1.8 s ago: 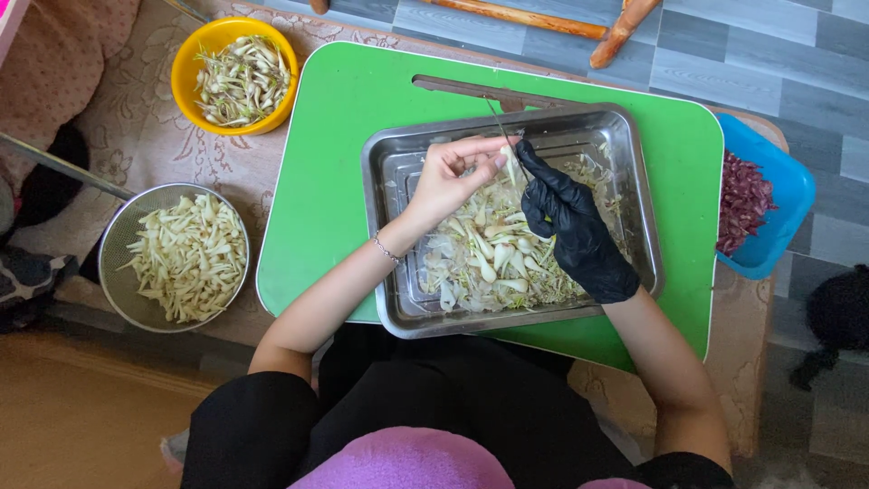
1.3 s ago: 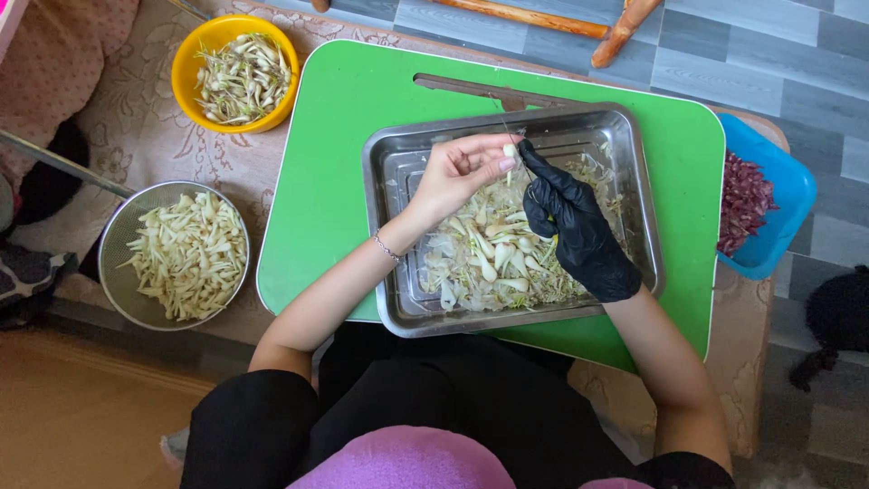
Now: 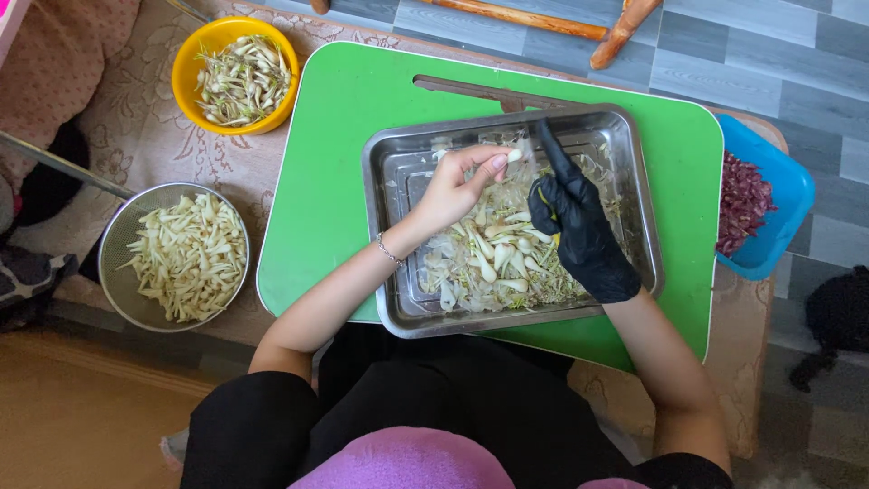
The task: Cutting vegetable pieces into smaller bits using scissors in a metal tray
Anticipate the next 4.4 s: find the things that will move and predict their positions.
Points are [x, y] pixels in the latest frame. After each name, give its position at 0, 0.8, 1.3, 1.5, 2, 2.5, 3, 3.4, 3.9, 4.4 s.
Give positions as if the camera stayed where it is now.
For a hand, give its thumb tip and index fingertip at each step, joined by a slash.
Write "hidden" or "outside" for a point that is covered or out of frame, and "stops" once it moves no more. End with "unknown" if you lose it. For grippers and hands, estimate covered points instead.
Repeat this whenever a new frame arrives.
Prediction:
yellow-handled knife: [538, 163] [528, 156] [519, 154] [522, 155] [523, 161] [520, 155] [530, 153] [539, 153] [527, 153] [541, 150]
left hand: [504, 158]/[520, 151] [507, 162]/[524, 159] [505, 162]/[519, 163] [504, 166]/[515, 165] [504, 164]/[518, 161] [505, 167]/[513, 163] [504, 165]/[515, 157] [498, 157]/[505, 150] [239, 53]/[236, 53] [165, 211]/[128, 237]
right hand: [548, 179]/[541, 136] [537, 181]/[536, 146] [533, 185]/[525, 157] [537, 186]/[524, 161] [533, 187]/[526, 151] [533, 183]/[520, 171] [541, 179]/[526, 163] [550, 175]/[525, 158] [541, 182]/[529, 137] [550, 164]/[512, 161]

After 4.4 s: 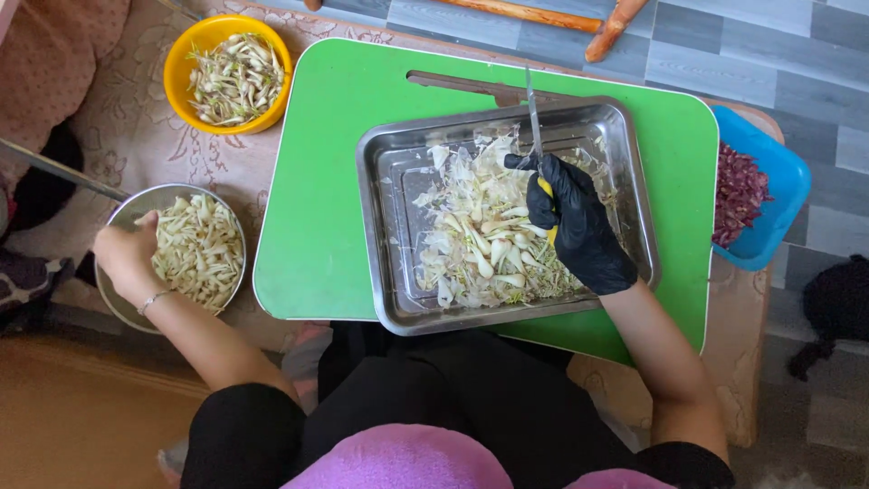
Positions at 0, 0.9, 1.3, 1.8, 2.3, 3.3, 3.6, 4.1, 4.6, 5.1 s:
yellow-handled knife: [538, 147] [545, 139] [543, 140] [531, 152] [519, 153] [515, 150] [517, 150] [521, 158] [517, 148] [508, 156]
left hand: [160, 213]/[123, 240] [493, 183]/[491, 181] [497, 187]/[498, 184] [503, 169]/[511, 157] [499, 157]/[508, 151] [503, 165]/[508, 160] [505, 166]/[508, 162] [500, 156]/[497, 144] [507, 158]/[506, 133] [506, 161]/[505, 158]
right hand: [547, 161]/[508, 159] [552, 160]/[522, 170] [557, 160]/[528, 180] [539, 167]/[522, 149] [534, 172]/[517, 153] [531, 176]/[520, 157] [534, 173]/[521, 156] [532, 177]/[518, 153] [530, 176]/[522, 154] [511, 171]/[513, 146]

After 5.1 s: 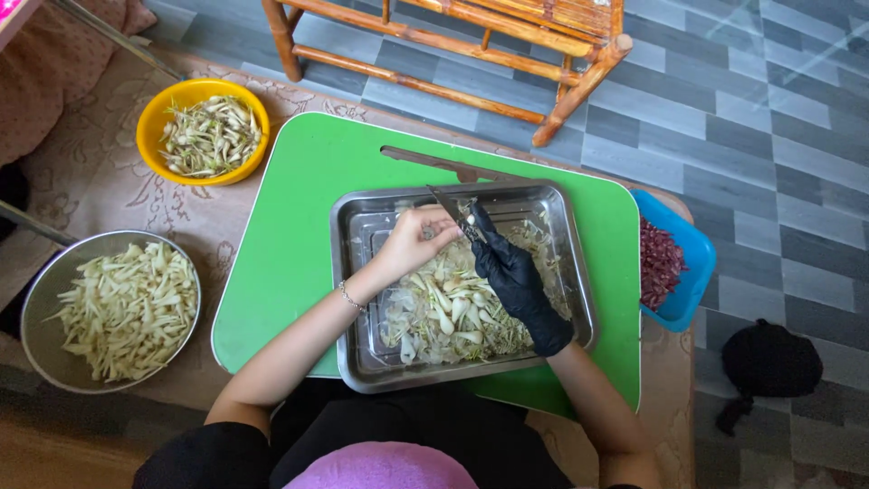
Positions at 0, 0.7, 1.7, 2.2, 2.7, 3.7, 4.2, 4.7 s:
yellow-handled knife: [466, 228] [471, 233] [478, 228] [480, 230] [473, 236] [474, 243] stops
small white shallot bulb: [467, 220] [459, 239] [465, 224] [462, 226] stops
left hand: [464, 232]/[463, 229] [464, 233]/[469, 232] [457, 229]/[471, 229] [457, 228]/[471, 238] [459, 228]/[470, 242] [455, 230]/[457, 244] stops
right hand: [469, 242]/[470, 220] [472, 248]/[470, 234] [490, 246]/[477, 226] [490, 247]/[479, 227] [482, 252]/[474, 231] [481, 256]/[472, 239] [481, 254]/[472, 234] [486, 256]/[471, 245]

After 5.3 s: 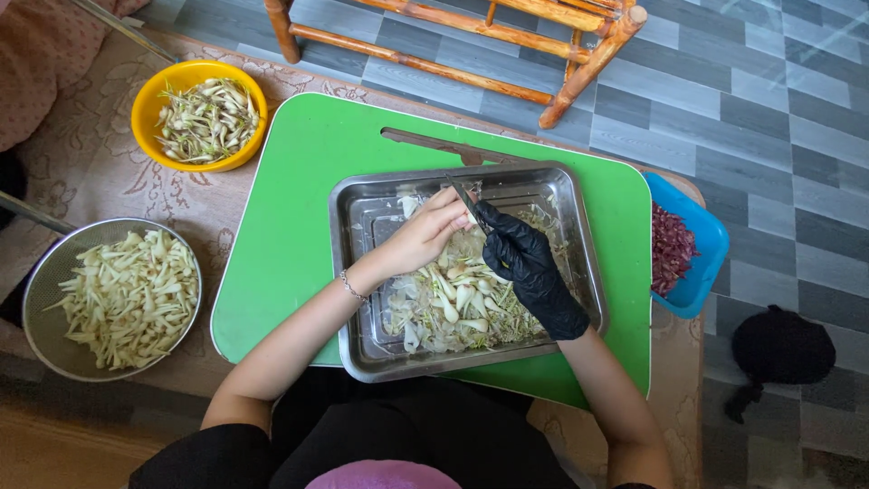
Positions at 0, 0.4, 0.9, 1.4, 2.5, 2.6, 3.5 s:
left hand: [465, 218]/[464, 230] [467, 217]/[464, 230] [471, 228]/[478, 236] [469, 215]/[479, 216] [467, 212]/[473, 240] [471, 219]/[480, 237] [462, 204]/[471, 211]
right hand: [488, 239]/[484, 213] [492, 235]/[479, 216] [491, 238]/[487, 212] [496, 233]/[489, 207] [492, 235]/[486, 206] [493, 238]/[485, 209] [470, 244]/[471, 224]

